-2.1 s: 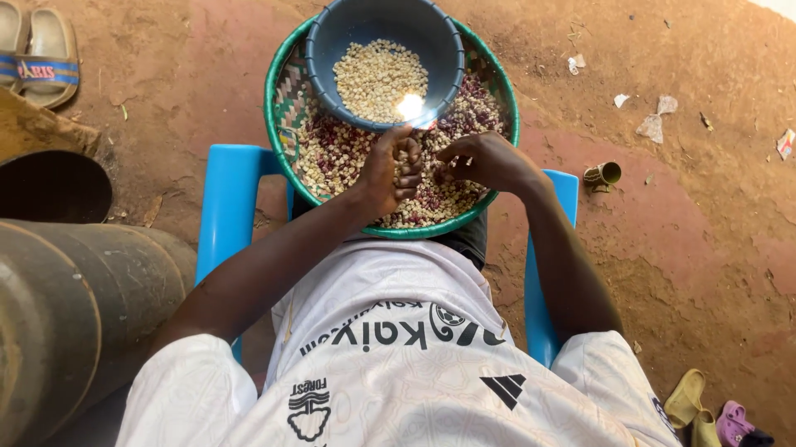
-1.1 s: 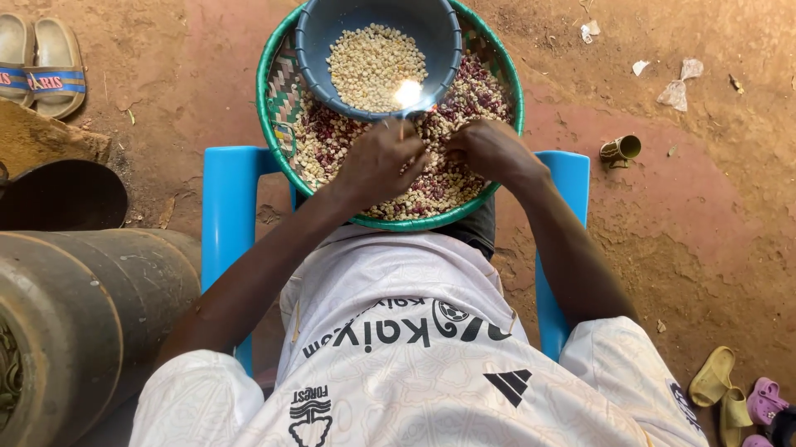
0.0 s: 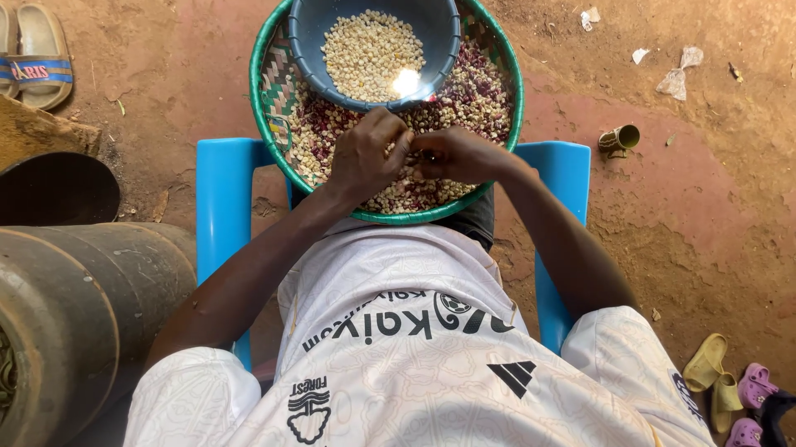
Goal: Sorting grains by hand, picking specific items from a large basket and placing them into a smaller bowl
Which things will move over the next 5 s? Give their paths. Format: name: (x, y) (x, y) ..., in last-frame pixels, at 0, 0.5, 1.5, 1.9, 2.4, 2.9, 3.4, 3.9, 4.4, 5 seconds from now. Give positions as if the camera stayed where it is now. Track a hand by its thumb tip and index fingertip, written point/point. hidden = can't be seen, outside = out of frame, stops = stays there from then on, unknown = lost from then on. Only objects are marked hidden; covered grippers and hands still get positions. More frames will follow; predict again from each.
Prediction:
left hand: (407, 131)/(404, 136) (403, 120)/(401, 131) (389, 111)/(426, 139) (394, 105)/(432, 129) (410, 117)/(430, 135) (391, 108)/(393, 138) (399, 111)/(399, 140) (402, 112)/(424, 133) (408, 102)/(443, 128) (399, 103)/(435, 131)
right hand: (419, 172)/(409, 162) (421, 168)/(411, 161) (441, 123)/(430, 116) (409, 164)/(404, 153) (412, 176)/(413, 160) (444, 134)/(439, 129) (431, 151)/(434, 163) (451, 119)/(442, 114) (418, 145)/(404, 139) (416, 151)/(400, 141)

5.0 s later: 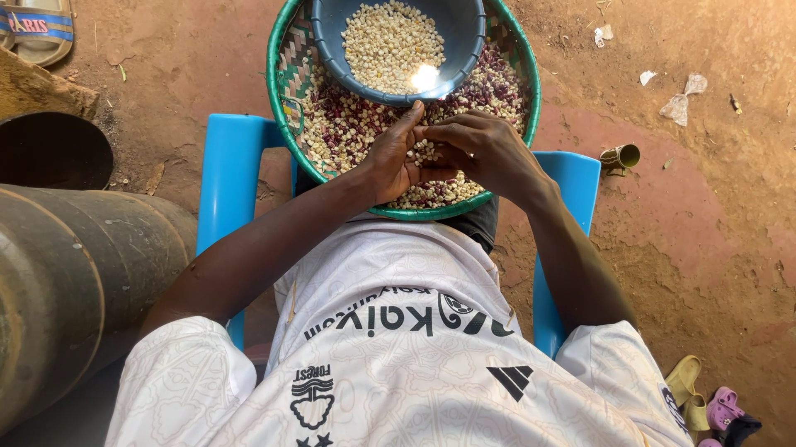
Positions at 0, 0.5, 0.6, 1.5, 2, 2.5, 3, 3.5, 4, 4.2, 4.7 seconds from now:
handful of pale maize kernels: (420, 153) (413, 153) (416, 152) (411, 149) (411, 149) (411, 150) (412, 150) hidden hidden hidden (404, 144)
left hand: (420, 98)/(452, 130) (420, 102)/(448, 129) (418, 99)/(449, 128) (419, 106)/(428, 140) (404, 99)/(409, 130) (411, 99)/(409, 132) (416, 105)/(434, 136) (397, 92)/(389, 129) (398, 92)/(396, 128) (406, 96)/(407, 130) (405, 99)/(420, 130)
right hand: (433, 148)/(419, 137) (421, 164)/(421, 150) (428, 157)/(428, 146) (458, 152)/(454, 160) (444, 134)/(435, 122) (432, 167)/(424, 159) (458, 119)/(455, 114) (440, 137)/(434, 127) (413, 169)/(406, 159) (434, 151)/(424, 144) (465, 116)/(451, 109)

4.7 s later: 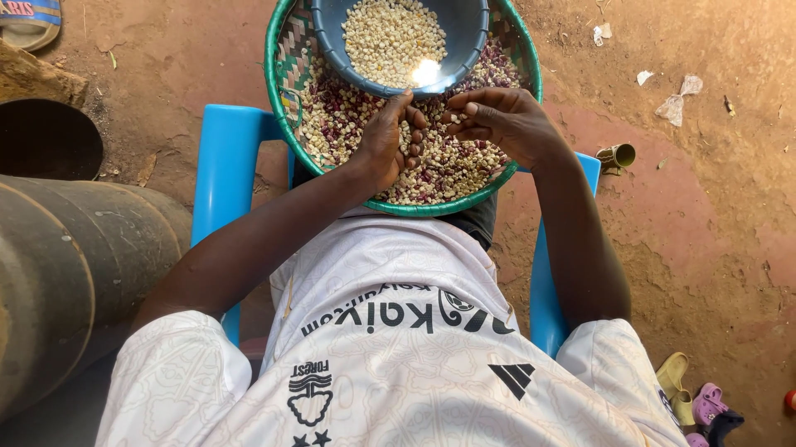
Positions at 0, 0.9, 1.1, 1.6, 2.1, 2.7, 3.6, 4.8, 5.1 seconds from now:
handful of pale maize kernels: (405, 138) (418, 155) (419, 153) (419, 156) hidden hidden (417, 154) stops
left hand: (408, 91)/(422, 123) (422, 93)/(445, 129) (421, 93)/(446, 128) (433, 92)/(440, 127) (425, 96)/(413, 137) (428, 100)/(417, 138) (432, 96)/(438, 127) (430, 95)/(440, 131) (437, 107)/(447, 140)
right hand: (469, 111)/(455, 103) (424, 149)/(417, 138) (426, 143)/(418, 137) (432, 145)/(422, 144) (478, 126)/(462, 121) (467, 136)/(453, 138) (429, 144)/(424, 143) (428, 162)/(428, 151) (458, 139)/(459, 125)

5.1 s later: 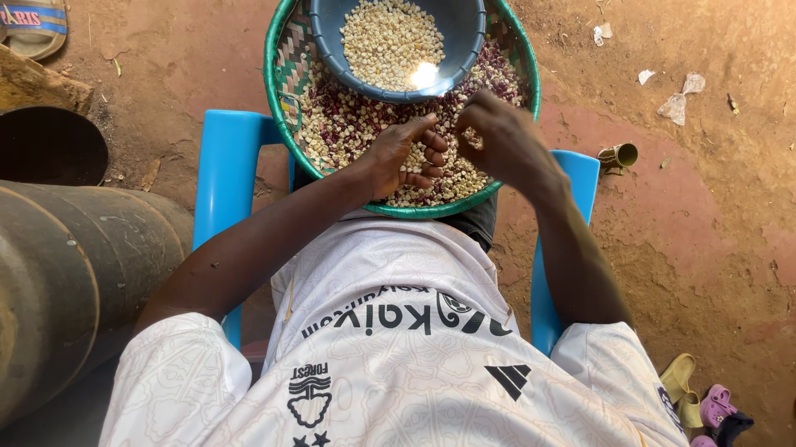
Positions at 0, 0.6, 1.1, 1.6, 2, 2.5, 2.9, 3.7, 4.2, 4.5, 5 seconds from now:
handful of pale maize kernels: (414, 159) (419, 52) hidden hidden hidden hidden hidden hidden hidden hidden hidden
left hand: (435, 113)/(446, 145) (436, 1)/(442, 19) (517, 38)/(498, 14) (449, 165)/(444, 138) (441, 166)/(436, 153) (431, 98)/(461, 131) (433, 99)/(473, 134) (431, 95)/(473, 121) (435, 97)/(476, 125) (436, 98)/(465, 129) (443, 110)/(464, 140)
right hand: (456, 143)/(457, 130) (477, 116)/(472, 110) (476, 118)/(472, 109) (475, 160)/(474, 169) (475, 155)/(471, 167) (464, 141)/(456, 132) (456, 141)/(443, 135) (446, 157)/(446, 150) (436, 174)/(436, 161) (452, 151)/(451, 143) (443, 164)/(443, 148)

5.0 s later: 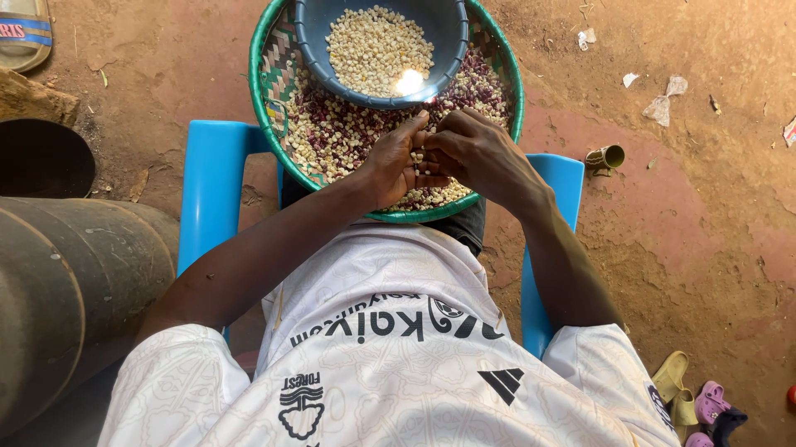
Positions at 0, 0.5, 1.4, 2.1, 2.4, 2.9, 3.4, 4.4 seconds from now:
left hand: (427, 111)/(448, 141) (414, 105)/(415, 138) (425, 115)/(440, 140) (419, 105)/(450, 133) (400, 95)/(393, 128) (403, 96)/(396, 131) (411, 100)/(406, 133) (396, 94)/(384, 125)
right hand: (427, 165)/(426, 149) (469, 160)/(461, 158) (467, 131)/(459, 130) (429, 148)/(414, 142) (445, 142)/(436, 140) (436, 169)/(417, 157) (432, 165)/(432, 163) (422, 158)/(418, 152)

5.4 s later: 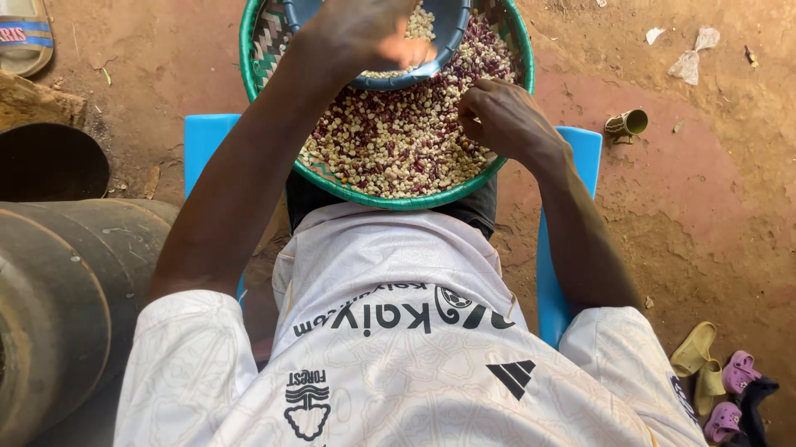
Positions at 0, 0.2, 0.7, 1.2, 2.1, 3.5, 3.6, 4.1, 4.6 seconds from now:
left hand: (424, 62)/(415, 26) (445, 61)/(430, 25) (422, 107)/(419, 78) (411, 112)/(399, 94) (393, 152)/(386, 142) (367, 126)/(367, 136) (369, 127)/(370, 135) stops
right hand: (462, 118)/(461, 119) (482, 117)/(473, 123) (478, 119)/(470, 126) (478, 95)/(474, 92) (461, 133)/(453, 129) (413, 160)/(402, 158) (421, 147)/(410, 138) (415, 149)/(413, 151) (423, 145)/(426, 154)

